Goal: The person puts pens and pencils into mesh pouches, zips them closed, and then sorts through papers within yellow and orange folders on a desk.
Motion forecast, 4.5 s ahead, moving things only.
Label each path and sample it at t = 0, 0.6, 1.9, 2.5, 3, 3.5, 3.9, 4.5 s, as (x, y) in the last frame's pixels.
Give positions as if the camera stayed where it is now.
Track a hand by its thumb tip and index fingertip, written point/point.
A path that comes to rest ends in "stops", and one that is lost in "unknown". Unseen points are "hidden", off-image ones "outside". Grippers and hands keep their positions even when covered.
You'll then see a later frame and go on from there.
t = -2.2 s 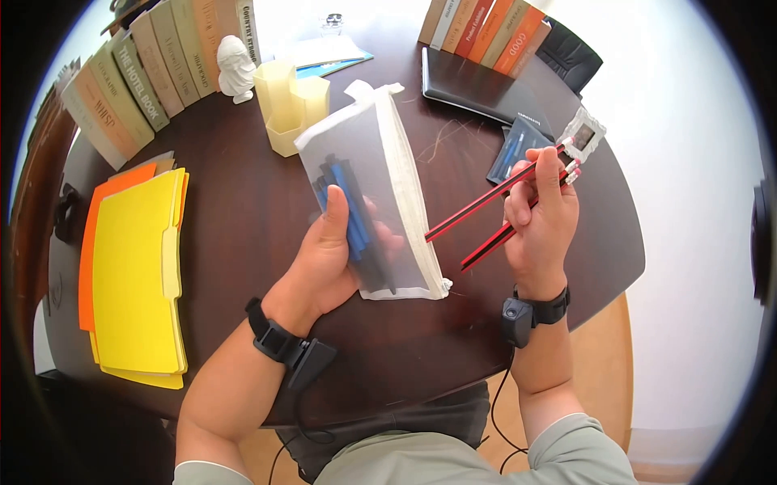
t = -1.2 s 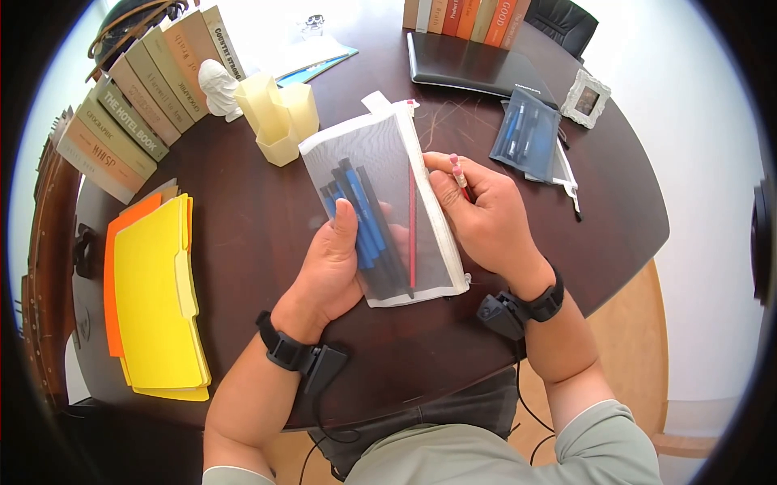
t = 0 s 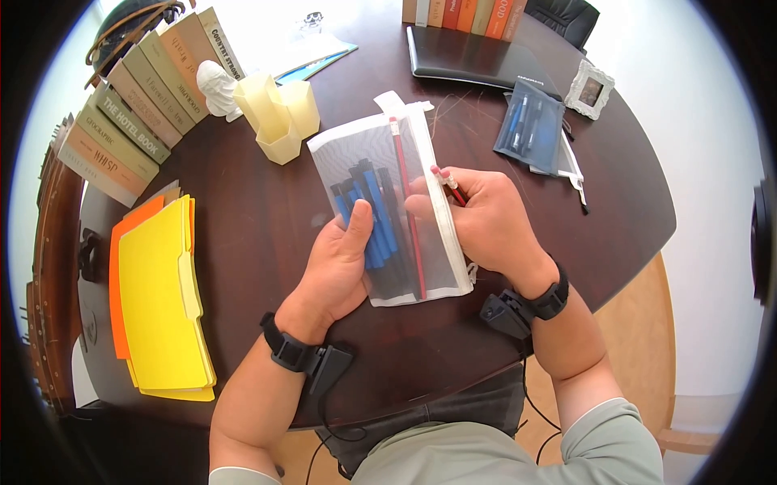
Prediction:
bunch of red pencils: (456, 194) (441, 218) (469, 200) (461, 189) (463, 190) (416, 205) (414, 205) (405, 211)
left hand: (359, 196)/(398, 201) (361, 200)/(393, 206) (362, 197)/(390, 202) (354, 195)/(382, 194) (350, 195)/(385, 195) (369, 204)/(390, 200) (369, 206)/(391, 204) (374, 206)/(394, 207)
right hand: (412, 204)/(422, 198) (406, 224)/(406, 209) (493, 128)/(456, 129) (431, 165)/(445, 135) (444, 154)/(448, 133) (406, 201)/(409, 182) (402, 198)/(407, 186) (398, 214)/(408, 214)

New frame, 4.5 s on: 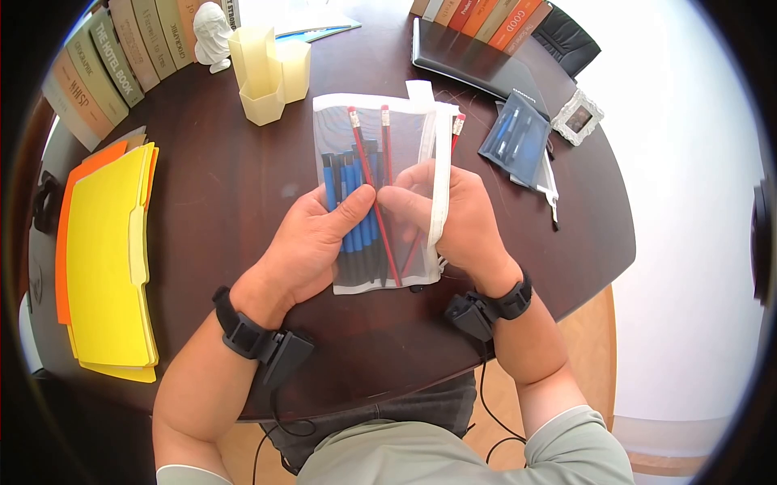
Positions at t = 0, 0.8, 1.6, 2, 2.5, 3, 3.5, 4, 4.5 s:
white mesh zipper pouch: (384, 192) (364, 183) (376, 188) (376, 187) (372, 186) (372, 187) (370, 180) (373, 188) (373, 189)
bunch of red pencils: (395, 194) (376, 186) (383, 189) (389, 186) (386, 184) (394, 180) (393, 175) (385, 183) (392, 185)
left hand: (364, 182)/(381, 188) (345, 170)/(368, 170) (357, 180)/(376, 179) (351, 175)/(372, 177) (352, 175)/(375, 175) (345, 167)/(374, 171) (341, 167)/(372, 170) (348, 169)/(372, 170) unknown
right hand: (388, 196)/(396, 197) (412, 169)/(407, 150) (377, 217)/(388, 183) (388, 207)/(389, 176) (400, 207)/(393, 186) (415, 219)/(407, 205) (417, 209)/(408, 201) (404, 202)/(395, 182) (401, 209)/(399, 190)

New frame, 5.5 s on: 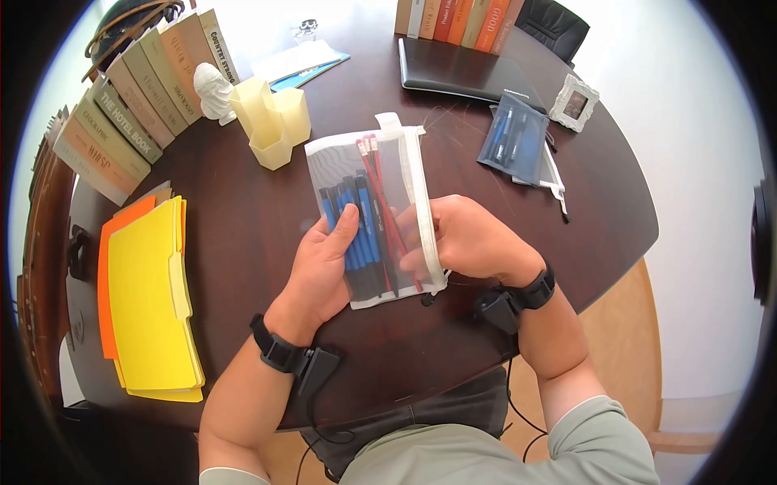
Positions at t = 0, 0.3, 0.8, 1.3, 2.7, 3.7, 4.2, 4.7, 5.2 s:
white mesh zipper pouch: (375, 218) (371, 213) (372, 216) (372, 209) (376, 225) (397, 225) (400, 226) (396, 262) (388, 252)
bunch of red pencils: (386, 213) (383, 208) (381, 212) (384, 207) (410, 224) (414, 221) (418, 225) (409, 261) (431, 232)
left hand: (348, 204)/(376, 201) (345, 203)/(376, 201) (345, 204)/(376, 206) (349, 203)/(382, 201) (335, 213)/(367, 214) (363, 214)/(380, 194) (359, 211)/(380, 191) (352, 207)/(378, 199) (324, 200)/(356, 186)
right hand: (411, 268)/(402, 242) (397, 259)/(405, 238) (398, 263)/(400, 233) (387, 238)/(396, 203) (391, 267)/(372, 206) (403, 204)/(412, 167) (410, 196)/(414, 163) (392, 240)/(387, 222) (413, 192)/(411, 197)

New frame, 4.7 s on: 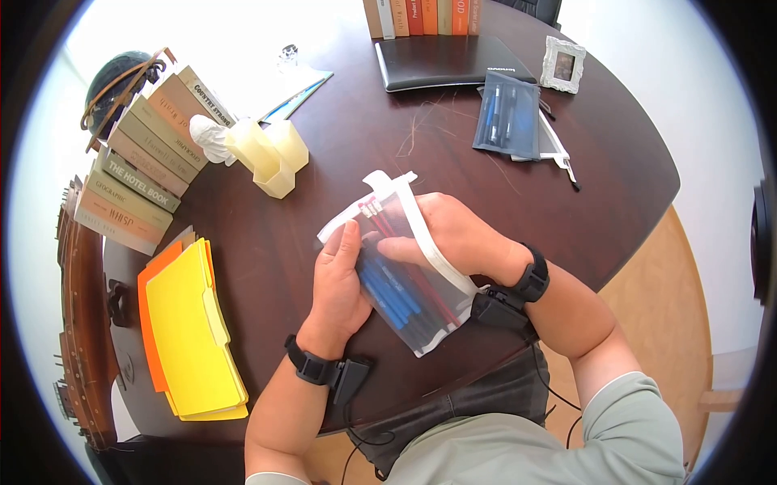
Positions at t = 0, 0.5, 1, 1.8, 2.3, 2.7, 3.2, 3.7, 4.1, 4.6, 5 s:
white mesh zipper pouch: (399, 264) (392, 256) (385, 249) (365, 224) (368, 229) (374, 238) (369, 231) (367, 232) (363, 237) (372, 239) (372, 238)
bunch of red pencils: (409, 262) (427, 230) (422, 223) (440, 197) (518, 138) (416, 61) (280, 57) (253, 96) (255, 113) (252, 126) (248, 124)
left hand: (348, 222)/(373, 209) (323, 220)/(352, 200) (314, 222)/(342, 201) (348, 230)/(369, 219) (341, 232)/(359, 223) (343, 241)/(366, 225) (339, 241)/(363, 223) (336, 242)/(359, 224) (334, 247)/(360, 228) (341, 249)/(368, 228) (341, 249)/(367, 226)
right hand: (388, 245)/(384, 229) (401, 196)/(403, 200) (394, 189)/(397, 204) (418, 160)/(404, 170) (557, 100)/(540, 101) (425, 25)/(423, 30) (252, 38)/(260, 39) (220, 97)/(234, 96) (222, 119)/(234, 115) (219, 133)/(231, 123) (211, 126)/(222, 110)

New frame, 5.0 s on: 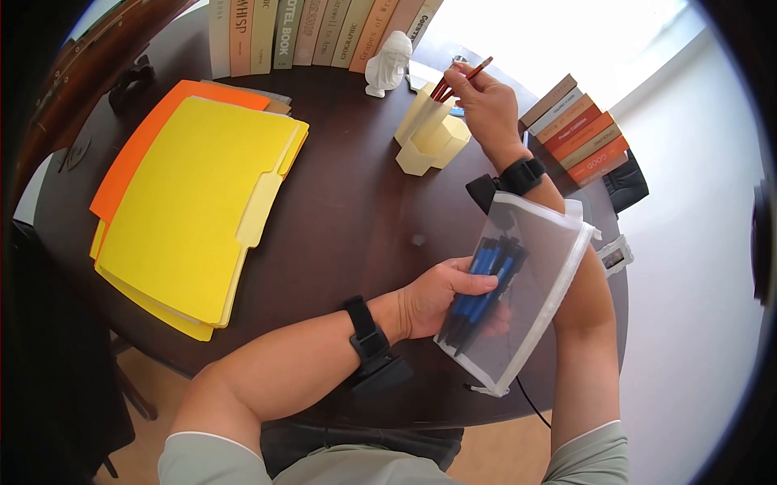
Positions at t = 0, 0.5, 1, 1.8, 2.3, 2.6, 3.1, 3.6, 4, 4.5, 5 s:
white mesh zipper pouch: (516, 289) (490, 245) (460, 201) (465, 214) (466, 214) (464, 212) (465, 211) (491, 242) (504, 259) stops
bunch of blue pens: hidden (479, 253) (454, 218) (466, 229) (480, 223) (480, 219) (560, 182) (568, 106) (527, 81) (500, 83) (487, 87)
left hand: (493, 279)/(507, 275) (469, 231)/(482, 231) (442, 194)/(453, 190) (456, 206)/(466, 203) (457, 206)/(468, 199) (459, 210)/(466, 201) (454, 209)/(457, 196) (469, 232)/(483, 223) (475, 254)/(494, 247) (480, 254)/(499, 251) (481, 254)/(500, 250)
right hand: (448, 72)/(452, 69) (511, 104)/(513, 102) (517, 173)/(508, 169) (467, 200)/(474, 197) (485, 179)/(484, 174) (477, 180)/(476, 174) (576, 151)/(564, 156) (591, 110)/(578, 103) (536, 79)/(534, 76) (498, 81)/(514, 72) (477, 86)/(498, 73)

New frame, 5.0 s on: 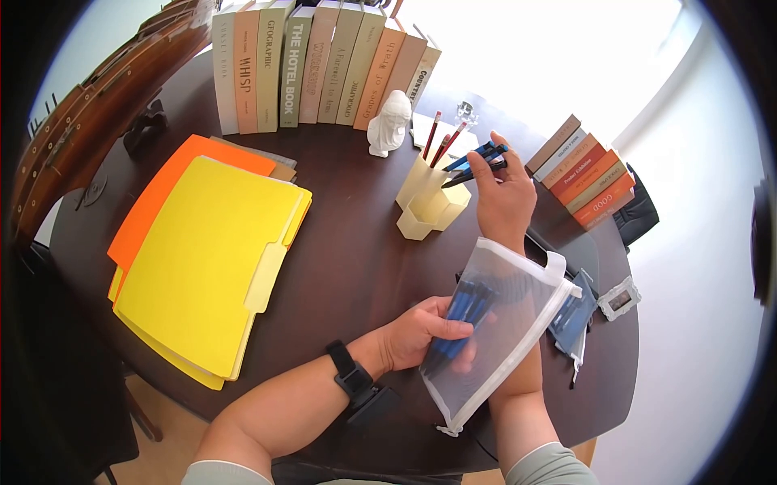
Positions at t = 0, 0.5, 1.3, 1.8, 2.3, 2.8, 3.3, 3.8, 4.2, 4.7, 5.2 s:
white mesh zipper pouch: (495, 329) (496, 330) (496, 331) (496, 332) (497, 332) (486, 316) (448, 268) (441, 264) (442, 268) (442, 275) (446, 268)
bunch of blue pens: (476, 162) (475, 165) (505, 162) (476, 163) (465, 166) (433, 173) stops
single blue pen: hidden hidden hidden hidden hidden hidden (438, 284) (433, 277) (438, 281) (441, 284) (458, 260)
left hand: (469, 327)/(490, 319) (470, 328)/(489, 319) (471, 330)/(490, 322) (471, 330)/(490, 325) (470, 330)/(490, 323) (467, 314)/(484, 305) (424, 257)/(444, 256) (413, 249)/(435, 253) (421, 252)/(439, 259) (428, 256)/(444, 259) (429, 256)/(443, 261)
right hand: (471, 154)/(493, 136) (472, 155)/(489, 143) (517, 145)/(527, 135) (476, 151)/(501, 135) (471, 158)/(502, 134) (469, 157)/(485, 138) (511, 159)/(508, 162) (473, 215)/(478, 216) (463, 240)/(477, 232) (443, 254)/(458, 243) (475, 195)/(481, 205)

